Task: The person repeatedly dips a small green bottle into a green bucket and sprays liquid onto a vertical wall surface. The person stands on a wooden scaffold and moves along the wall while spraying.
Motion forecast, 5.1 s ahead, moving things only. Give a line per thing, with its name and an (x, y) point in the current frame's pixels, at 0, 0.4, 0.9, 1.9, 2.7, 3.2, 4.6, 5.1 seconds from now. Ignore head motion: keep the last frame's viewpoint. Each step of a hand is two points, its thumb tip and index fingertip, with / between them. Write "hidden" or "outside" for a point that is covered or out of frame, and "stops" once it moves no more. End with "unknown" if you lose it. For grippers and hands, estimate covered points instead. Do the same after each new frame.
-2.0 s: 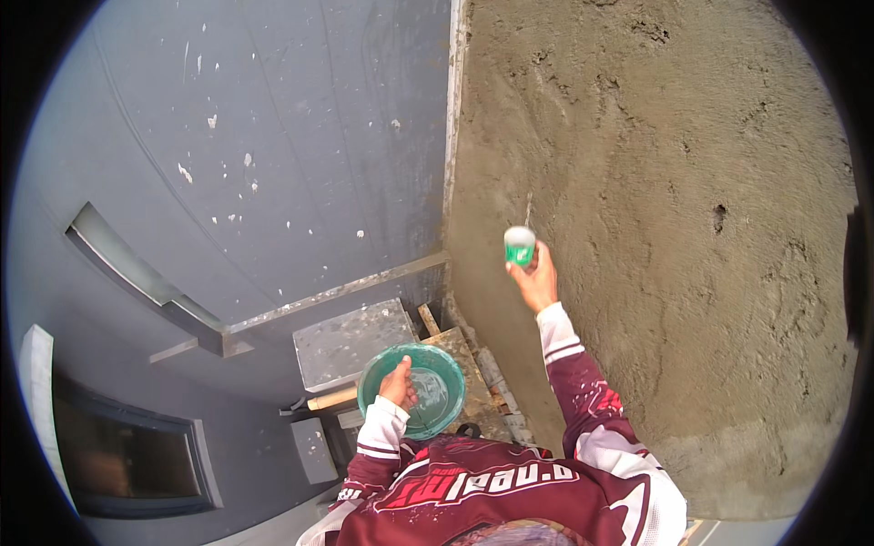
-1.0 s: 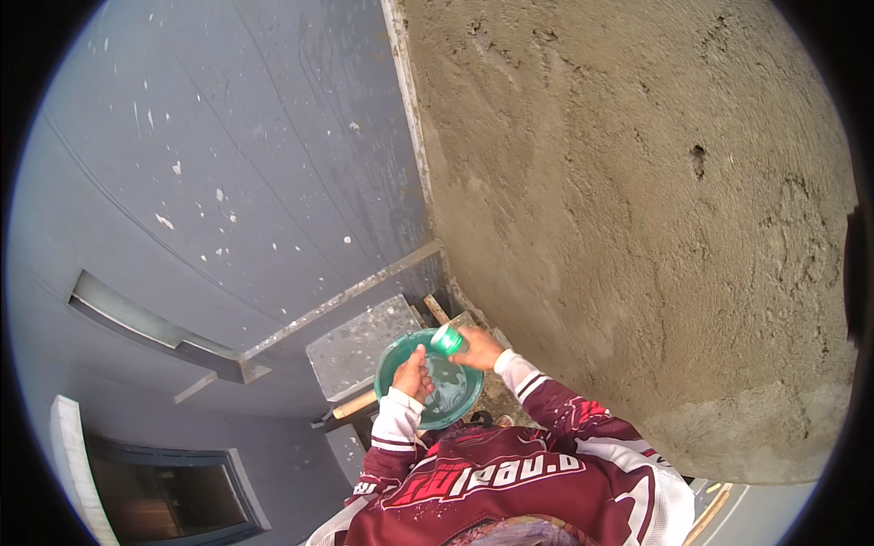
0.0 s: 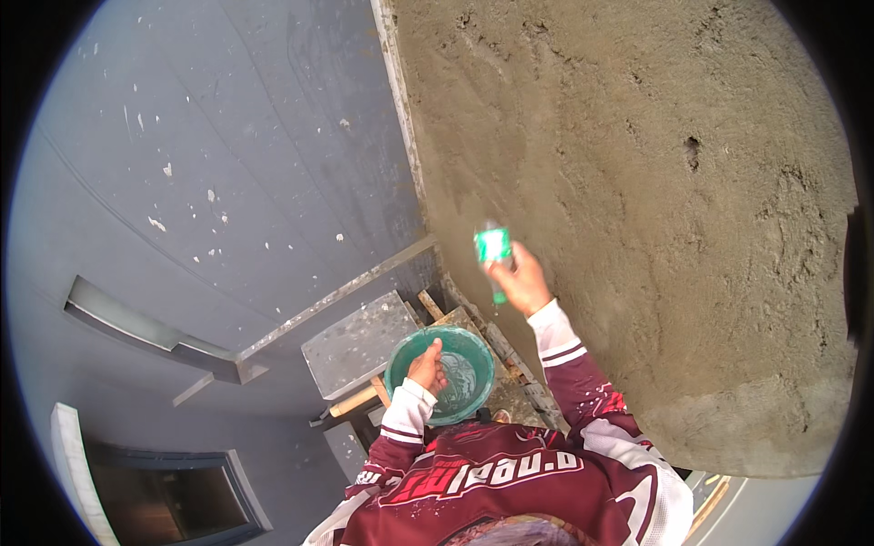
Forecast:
cut plastic bottle with green label: (494, 255) (512, 291) (540, 206) (466, 376) (460, 161) (526, 352) (508, 290) (446, 379)
green plastic bucket: (440, 375) (426, 374) (443, 374) (467, 369) (401, 387) (388, 402) (403, 396) (449, 370)
left hand: (437, 339)/(438, 357) (419, 339)/(422, 357) (436, 340)/(437, 357) (462, 339)/(461, 356) (379, 362)/(388, 379) (357, 380)/(365, 397) (383, 367)/(389, 383) (441, 352)/(440, 369)
right hand: (491, 265)/(497, 253) (509, 310)/(528, 278) (539, 211)/(539, 206) (469, 390)/(463, 364) (454, 178)/(475, 154) (521, 365)/(536, 342) (503, 293)/(520, 286) (454, 372)/(449, 367)

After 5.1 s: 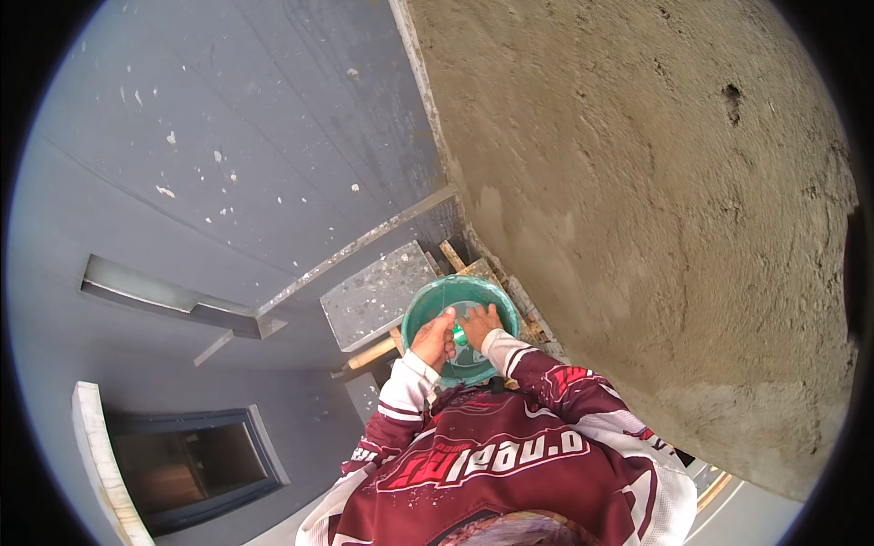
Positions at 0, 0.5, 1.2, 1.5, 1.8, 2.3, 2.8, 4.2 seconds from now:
cut plastic bottle with green label: (460, 334) (480, 327) (561, 312) (542, 259) (473, 333) (478, 344) (511, 266) (490, 191)
green plastic bucket: (460, 328) (476, 332) (447, 332) (458, 327) (471, 328) (480, 334) (442, 337) (395, 357)
left hand: (451, 308)/(451, 326) (472, 308)/(471, 324) (439, 306)/(442, 322) (452, 303)/(451, 320) (472, 309)/(469, 326) (478, 314)/(478, 330) (427, 314)/(436, 326) (368, 343)/(379, 352)
right hand: (469, 328)/(464, 322) (480, 343)/(485, 315) (554, 323)/(574, 303) (536, 266)/(546, 266) (478, 343)/(476, 324) (483, 355)/(477, 331) (506, 278)/(522, 259) (483, 199)/(499, 193)

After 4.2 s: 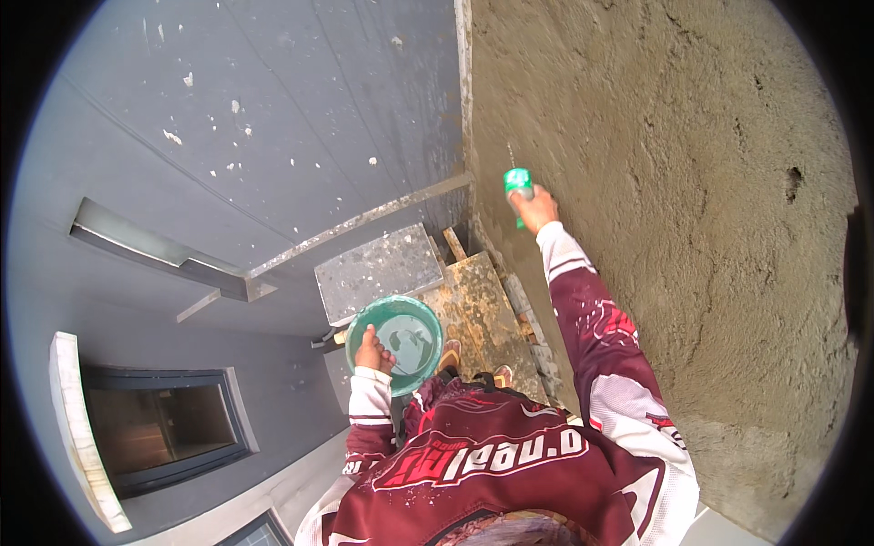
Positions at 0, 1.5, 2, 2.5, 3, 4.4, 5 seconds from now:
cut plastic bottle with green label: (519, 190) (562, 264) (575, 387) (592, 370) (579, 437) (496, 333) hidden
green plastic bucket: (395, 344) (468, 324) (422, 326) (431, 323) (455, 312) (535, 348) (543, 357)
left hand: (369, 325)/(378, 336) (468, 301)/(463, 316) (406, 299)/(408, 314) (412, 287)/(409, 306) (432, 277)/(428, 295) (529, 302)/(514, 316) (550, 306)/(534, 320)
right hand: (512, 197)/(527, 193) (552, 278)/(574, 268) (567, 399)/(588, 385) (581, 381)/(605, 374) (566, 444)/(589, 441) (502, 336)/(502, 327) (508, 337)/(509, 328)

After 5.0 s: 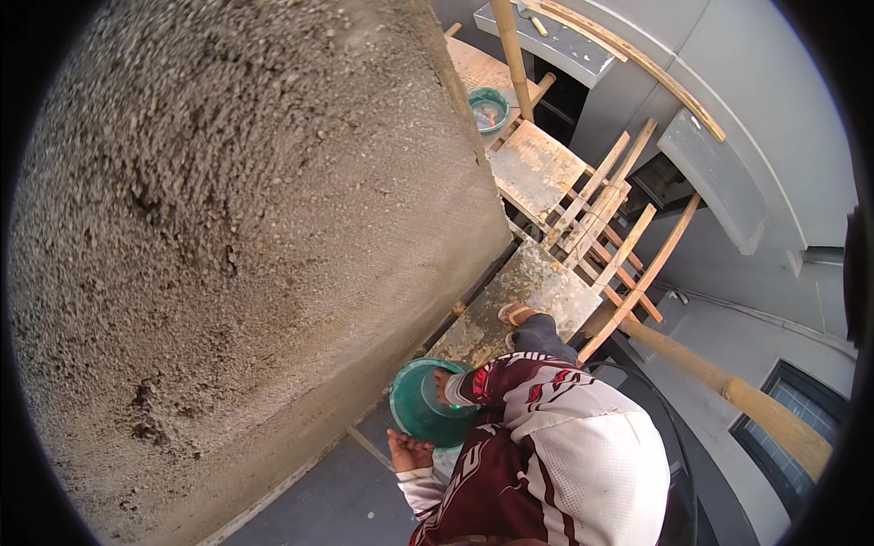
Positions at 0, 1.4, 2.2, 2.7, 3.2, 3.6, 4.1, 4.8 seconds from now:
cut plastic bottle with green label: hidden (455, 384) (434, 322) (501, 274) (430, 287) (505, 259) (414, 304) (479, 234)
green plastic bucket: (434, 403) (460, 402) (542, 417) (535, 427) (500, 412) (500, 400) stops
left hand: (386, 431)/(402, 442) (438, 415)/(455, 415) (524, 453)/(540, 444) (513, 453)/(528, 443) (483, 438)/(496, 432) (471, 420)/(486, 412) (484, 429)/(497, 417) (470, 419)/(485, 411)
right hand: (447, 394)/(441, 391) (474, 384)/(443, 374) (456, 330)/(429, 307) (519, 276)/(486, 261) (463, 312)/(419, 274) (532, 268)/(492, 235) (457, 339)/(394, 268) (526, 262)/(466, 204)

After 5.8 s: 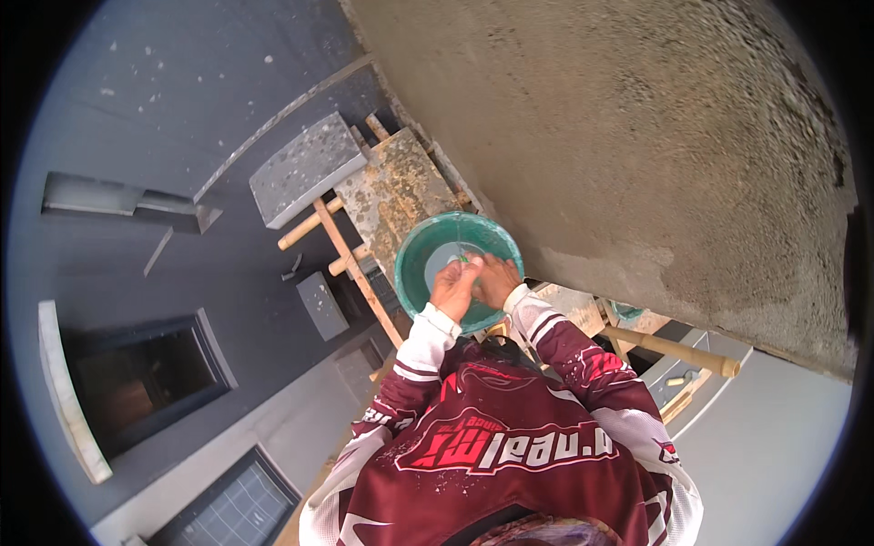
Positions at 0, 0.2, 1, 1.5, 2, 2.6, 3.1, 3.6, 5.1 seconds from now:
cut plastic bottle with green label: (464, 259) (488, 293) (490, 318) (485, 318) (462, 332) (745, 221) (576, 289) hidden (458, 333)
green plastic bucket: (459, 272) (483, 295) (486, 327) (489, 326) (444, 345) (381, 354) (386, 357) (390, 355) (432, 365)
left hand: (477, 258)/(477, 272) (524, 291)/(520, 293) (541, 321)/(527, 321) (522, 323)/(518, 329) (455, 329)/(458, 333) (374, 331)/(382, 336) (365, 334)/(375, 342) (370, 334)/(380, 337) (432, 336)/(437, 339)
right hand: (479, 286)/(474, 256) (494, 295)/(488, 275) (508, 321)/(497, 300) (503, 331)/(492, 308) (453, 348)/(452, 315) (714, 251)/(738, 202) (563, 318)/(593, 278) unknown

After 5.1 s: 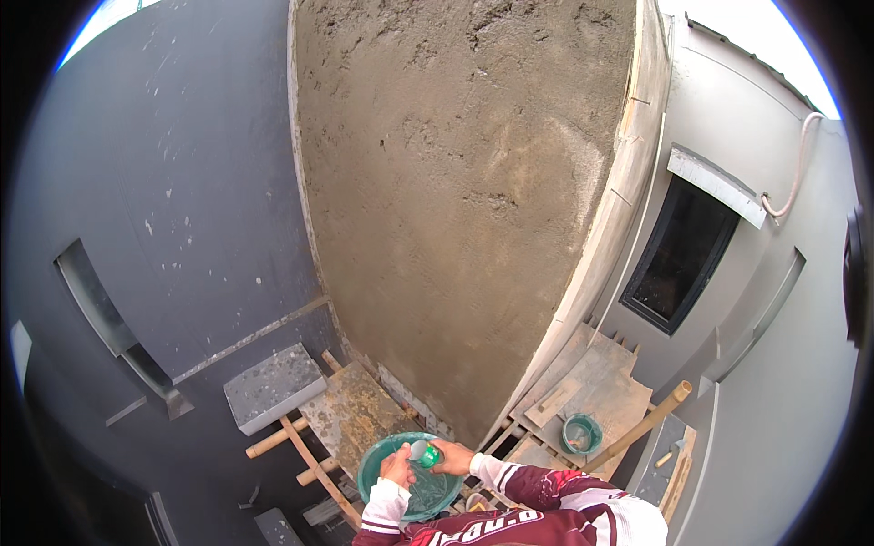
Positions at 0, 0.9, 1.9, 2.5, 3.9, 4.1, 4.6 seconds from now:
cut plastic bottle with green label: (426, 453) (481, 310) hidden (550, 214) hidden (413, 481) (455, 401)
green plastic bucket: (411, 475) (390, 486) (420, 469) (393, 481) (432, 459) (423, 467) (370, 493)
left hand: (406, 445)/(410, 456) (389, 453)/(392, 463) (422, 443)/(420, 453) (391, 451)/(395, 461) (420, 447)/(422, 460) (414, 452)/(417, 462) (357, 475)/(365, 483)
right hand: (432, 472)/(429, 446) (479, 324)/(488, 306) (421, 492)/(405, 478) (546, 222)/(548, 215) (417, 492)/(403, 481) (420, 491)/(406, 469) (455, 410)/(465, 392)

